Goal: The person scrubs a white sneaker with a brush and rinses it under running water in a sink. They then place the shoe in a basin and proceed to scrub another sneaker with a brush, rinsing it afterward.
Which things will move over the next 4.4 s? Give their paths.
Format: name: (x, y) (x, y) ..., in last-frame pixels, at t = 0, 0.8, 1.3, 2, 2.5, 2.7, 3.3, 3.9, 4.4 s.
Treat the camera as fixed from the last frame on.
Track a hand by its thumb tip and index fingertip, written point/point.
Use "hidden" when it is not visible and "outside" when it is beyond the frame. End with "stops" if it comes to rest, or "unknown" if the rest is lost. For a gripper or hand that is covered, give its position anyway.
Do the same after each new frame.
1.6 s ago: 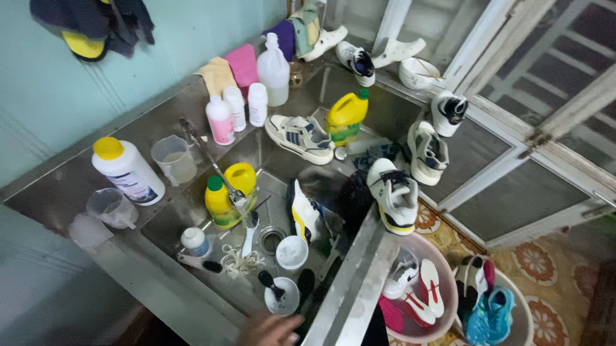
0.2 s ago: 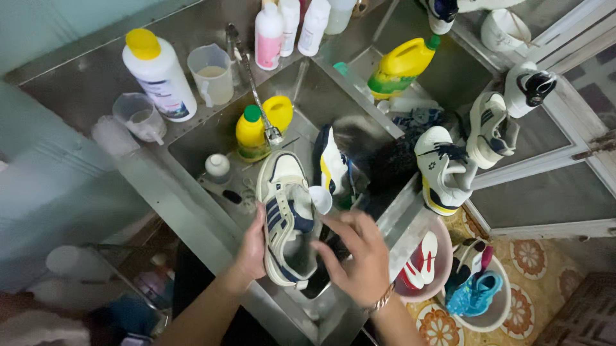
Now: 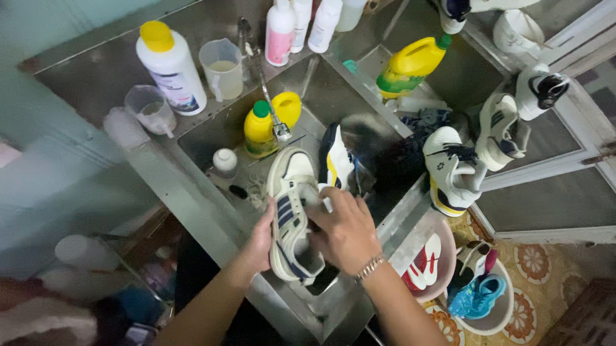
white sneaker with navy stripes: (294, 216) (299, 208) (304, 183) (323, 165) (322, 162) (313, 176) (293, 178) (290, 178) (320, 194)
black scrub brush: (297, 221) (297, 221) (297, 221) (297, 221) (297, 221) (303, 219) (322, 214) (347, 208) (345, 193)
left hand: (269, 198)/(301, 201) (282, 176)/(305, 189) (286, 162)/(296, 170) (280, 152)/(288, 160) (293, 156)/(313, 169) (289, 169)/(310, 171) (268, 185)/(285, 179) (263, 172)/(290, 168) (304, 189)/(311, 189)
right hand: (314, 235)/(311, 210) (332, 199)/(308, 204) (327, 169)/(309, 169) (333, 156)/(329, 157) (342, 158)/(323, 154) (328, 172)/(320, 168) (288, 237)/(286, 218) (370, 236)/(367, 215) (345, 205)/(343, 197)

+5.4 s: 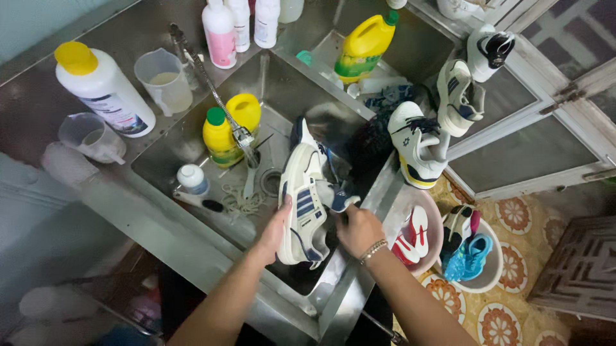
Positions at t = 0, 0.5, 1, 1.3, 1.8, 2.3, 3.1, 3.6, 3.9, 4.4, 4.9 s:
white sneaker with navy stripes: (305, 204) (310, 196) (314, 203) (312, 201) (318, 204) (322, 210) (325, 215) (324, 218) (325, 218) (326, 222) (325, 223)
black scrub brush: (339, 215) (328, 234) (348, 218) (339, 215) (340, 242) (349, 237) (366, 233) (337, 262) (339, 261) (366, 244) (337, 262)
left hand: (283, 193)/(301, 196) (290, 194)/(316, 196) (291, 192)/(313, 195) (289, 192)/(309, 192) (302, 197)/(316, 195) (306, 201)/(320, 199) (309, 206)/(323, 208) (309, 206)/(324, 212) (310, 208)/(324, 211) (309, 211)/(321, 216) (311, 211)/(323, 217)
right hand: (331, 221)/(332, 220) (343, 235)/(341, 227) (342, 225)/(342, 215) (340, 233)/(339, 222) (354, 256)/(349, 241) (376, 262)/(364, 252) (375, 256)/(363, 245) (374, 267)/(362, 261) (370, 261)/(358, 256) (372, 257)/(361, 251) (368, 269)/(353, 258)

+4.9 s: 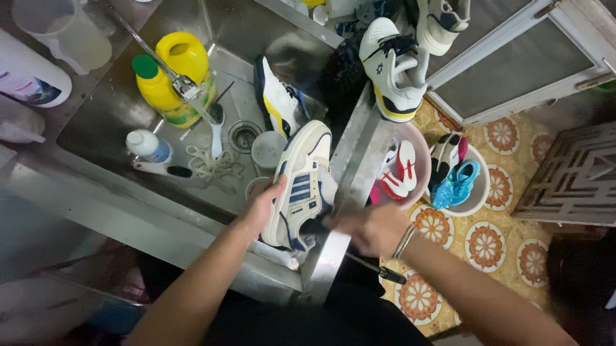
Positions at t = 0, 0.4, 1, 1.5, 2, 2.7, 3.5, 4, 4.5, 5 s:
white sneaker with navy stripes: (300, 187) (298, 184) (287, 173) (190, 143) (214, 135) (247, 150) (253, 150) (240, 151) (256, 158) (258, 157)
black scrub brush: (317, 226) (337, 193) (336, 196) (272, 199) (279, 199) (280, 197) (281, 215) (275, 198) (290, 191) (281, 204)
left hand: (282, 177)/(298, 181) (280, 177)/(296, 180) (264, 170)/(282, 169) (151, 159)/(182, 135) (203, 162)/(203, 147) (239, 165)/(242, 154) (250, 165)/(247, 158) (228, 155)/(237, 148) (236, 160)/(252, 157) (245, 162)/(257, 160)
right hand: (351, 228)/(334, 219) (344, 219)/(339, 207) (355, 214)/(352, 203) (288, 205)/(285, 198) (293, 204)/(282, 192) (310, 209)/(291, 189) (289, 217)/(284, 217) (283, 202)/(279, 197) (302, 202)/(293, 189) (309, 206)/(297, 196)

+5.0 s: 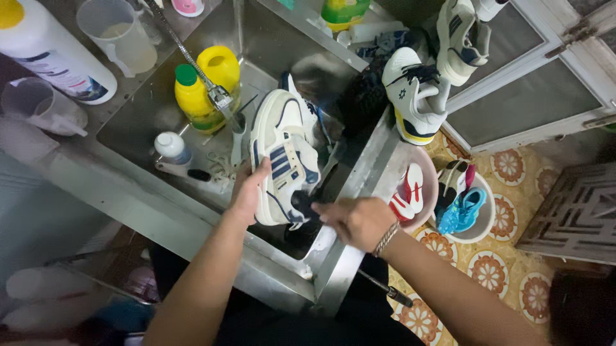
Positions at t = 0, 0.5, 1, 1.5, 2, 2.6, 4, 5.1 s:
white sneaker with navy stripes: (283, 159) (295, 166) (289, 155) (294, 171) (278, 158) (274, 153) (286, 163) (308, 183)
black scrub brush: (305, 204) (329, 163) (300, 195) (316, 170) (296, 203) (293, 199) (305, 208) (338, 211)
left hand: (272, 162)/(281, 162) (270, 159)/(293, 156) (265, 158)/(286, 155) (268, 159)/(289, 160) (263, 157)/(282, 157) (258, 157)/(274, 151) (263, 159)/(285, 159) (296, 178)/(310, 177)
right hand: (332, 208)/(321, 197) (333, 192)/(330, 180) (311, 192)/(306, 177) (313, 187)/(308, 174) (304, 201)/(302, 189) (307, 206)/(301, 193) (318, 217)/(313, 204) (361, 230)/(354, 222)

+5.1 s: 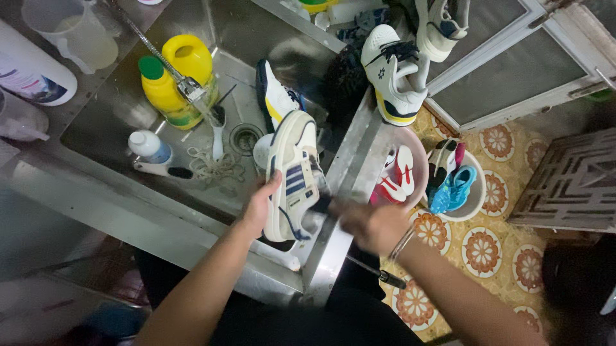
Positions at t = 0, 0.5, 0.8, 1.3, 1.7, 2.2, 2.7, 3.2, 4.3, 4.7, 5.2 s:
white sneaker with navy stripes: (293, 178) (295, 181) (296, 183) (301, 187) (300, 185) (301, 189) (298, 189) (302, 190) (298, 194) stops
black scrub brush: (324, 205) (339, 192) (337, 194) (322, 246) (308, 232) (331, 212) (312, 244) (315, 241) (335, 203) (309, 231) (324, 205)
left hand: (279, 174)/(295, 172) (280, 178)/(295, 177) (282, 181)/(294, 182) (286, 185)/(294, 184) (290, 188)/(298, 184) (288, 188)/(297, 188) (286, 189)/(296, 189) (285, 185)/(295, 191) (283, 184)/(303, 187) (282, 182)/(301, 187) (281, 183)/(298, 190)
right hand: (349, 222)/(341, 215) (352, 216)/(345, 212) (351, 219)/(343, 215) (337, 257)/(331, 247) (319, 240)/(314, 239) (338, 240)/(331, 214) (321, 255)/(314, 246) (334, 246)/(326, 227) (347, 227)/(337, 221) (336, 235)/(323, 221) (324, 229)/(325, 212)

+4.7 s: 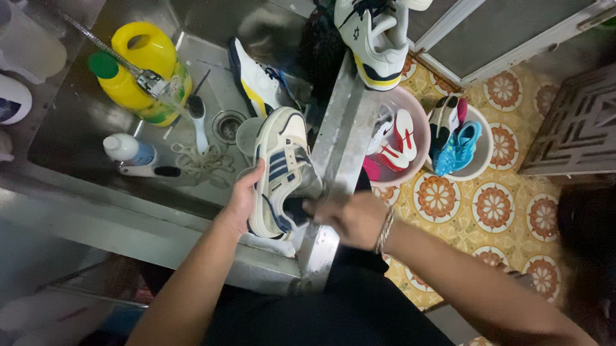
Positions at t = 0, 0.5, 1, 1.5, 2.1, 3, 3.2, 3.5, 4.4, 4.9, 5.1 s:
white sneaker with navy stripes: (283, 174) (281, 172) (257, 158) (260, 225) (272, 202) (269, 205) (272, 204) (262, 207) (231, 226) (210, 226) (192, 230)
black scrub brush: (298, 210) (311, 180) (361, 168) (324, 138) (317, 147) (319, 148) (320, 147) (319, 148) (305, 147) (254, 129) (252, 178)
left hand: (263, 162)/(286, 164) (263, 163)/(284, 167) (222, 159)/(251, 150) (243, 196)/(263, 200) (258, 234)/(259, 212) (266, 200)/(271, 198) (270, 208)/(270, 208) (243, 240)/(241, 235) (217, 251)/(235, 228) (206, 267)/(205, 251) (192, 267)/(191, 253)
right hand: (327, 209)/(312, 196) (314, 205)/(313, 186) (376, 201)/(368, 188) (303, 170)/(312, 171) (293, 177)/(306, 176) (292, 180)/(306, 173) (294, 180)/(306, 173) (293, 183)/(303, 177) (275, 195)/(286, 181) (267, 145)/(264, 129) (264, 174)/(264, 164)

